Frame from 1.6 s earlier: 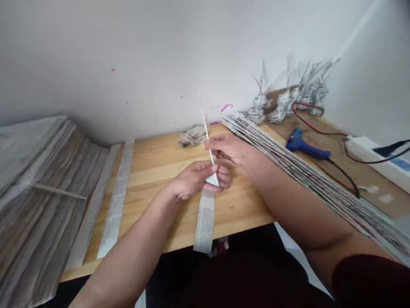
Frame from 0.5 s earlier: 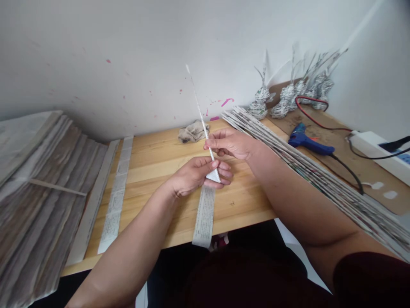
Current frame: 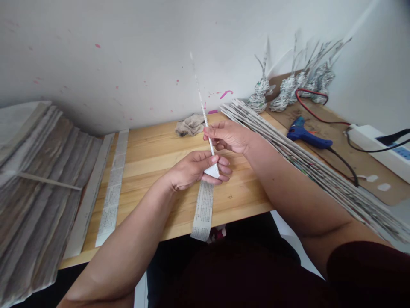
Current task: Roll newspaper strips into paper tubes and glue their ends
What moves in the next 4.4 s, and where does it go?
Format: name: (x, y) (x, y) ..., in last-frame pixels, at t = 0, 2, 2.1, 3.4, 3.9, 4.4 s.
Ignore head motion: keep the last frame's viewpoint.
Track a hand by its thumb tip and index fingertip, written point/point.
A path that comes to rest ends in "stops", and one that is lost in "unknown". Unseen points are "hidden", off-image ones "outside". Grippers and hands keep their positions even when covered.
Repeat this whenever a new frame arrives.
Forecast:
partly rolled newspaper tube: (212, 150) (200, 143) (199, 143) (211, 151) (211, 151) (209, 148)
left hand: (222, 157)/(227, 163) (208, 151)/(218, 157) (207, 149)/(217, 156) (220, 158)/(226, 164) stops

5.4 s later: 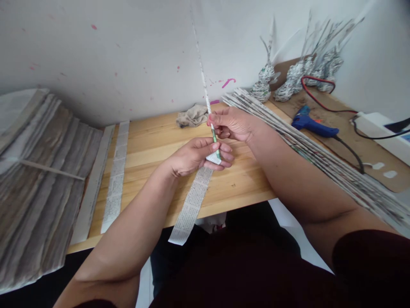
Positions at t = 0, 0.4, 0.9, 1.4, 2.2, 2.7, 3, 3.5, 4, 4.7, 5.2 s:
partly rolled newspaper tube: (213, 133) (213, 132) (216, 129) (218, 129) (217, 118) (215, 110) (215, 108) (219, 103) (215, 98) (222, 79) (236, 77)
left hand: (222, 145)/(230, 150) (223, 145)/(230, 150) (225, 149)/(231, 154) (226, 149)/(232, 154) (225, 147)/(232, 152) (224, 147)/(231, 151) (224, 146)/(230, 151) (223, 147)/(231, 150) (224, 146)/(230, 151) (211, 139)/(212, 140) (202, 136)/(200, 117)
right hand: (207, 115)/(211, 124) (206, 111)/(210, 123) (214, 125)/(212, 131) (215, 125)/(215, 130) (214, 126)/(215, 129) (212, 119)/(215, 125) (210, 121)/(213, 125) (212, 126)/(217, 126) (211, 121)/(213, 126) (205, 135)/(205, 128) (201, 130)/(204, 126)

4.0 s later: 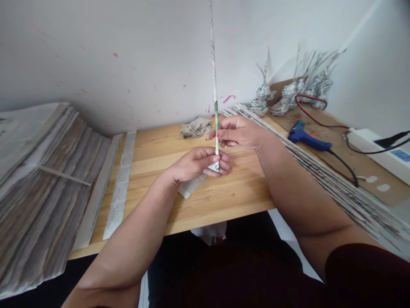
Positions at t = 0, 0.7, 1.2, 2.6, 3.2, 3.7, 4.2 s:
partly rolled newspaper tube: (217, 115) (223, 99) (235, 97) (241, 118) (239, 119) (238, 121) (237, 123)
left hand: (224, 158)/(229, 161) (212, 150)/(213, 151) (204, 147)/(203, 130) (197, 129)/(194, 126) (199, 132)/(196, 128) (199, 133)/(198, 132) (196, 135)/(197, 136)
right hand: (213, 135)/(215, 139) (207, 147)/(207, 140) (203, 142)/(206, 138) (198, 128)/(202, 124) (198, 132)/(201, 128) (200, 133)/(202, 130) (199, 135)/(202, 132)

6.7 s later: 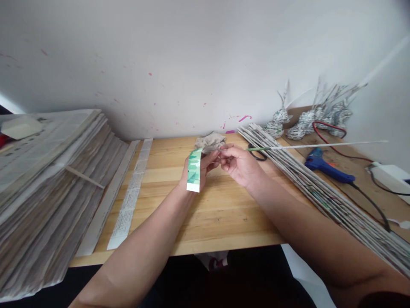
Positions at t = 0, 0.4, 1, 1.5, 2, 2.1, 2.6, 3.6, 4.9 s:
partly rolled newspaper tube: (261, 148) (257, 150) (245, 149) (262, 160) (265, 162) (266, 163) (270, 176) (275, 175) (273, 177)
right hand: (222, 154)/(223, 149) (217, 153)/(219, 150) (206, 159)/(208, 166) (217, 154)/(218, 155) (219, 154)/(217, 153) (220, 154)/(217, 153) (225, 157)/(223, 158) stops

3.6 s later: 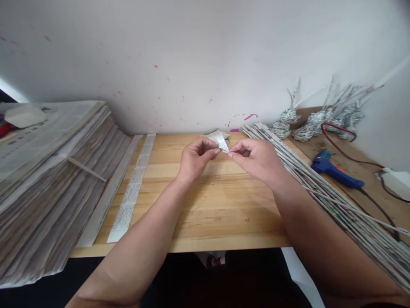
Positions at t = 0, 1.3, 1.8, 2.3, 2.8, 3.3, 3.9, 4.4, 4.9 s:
partly rolled newspaper tube: (282, 176) (279, 178) (280, 178) (282, 176) (285, 177) (287, 173) (277, 174) (272, 184) (269, 181)
left hand: (221, 151)/(215, 149) (228, 154)/(224, 151) (226, 153)/(220, 149) (226, 154)/(221, 150) (224, 152)/(220, 150) (225, 153)/(220, 149) (217, 152)/(217, 150) stops
right hand: (231, 155)/(230, 154) (229, 157)/(228, 156) (228, 157)/(228, 157) (228, 156)/(231, 161) (228, 156)/(233, 162) (226, 156)/(231, 159) (222, 156)/(220, 156) (225, 156)/(223, 158) (223, 157)/(223, 159)

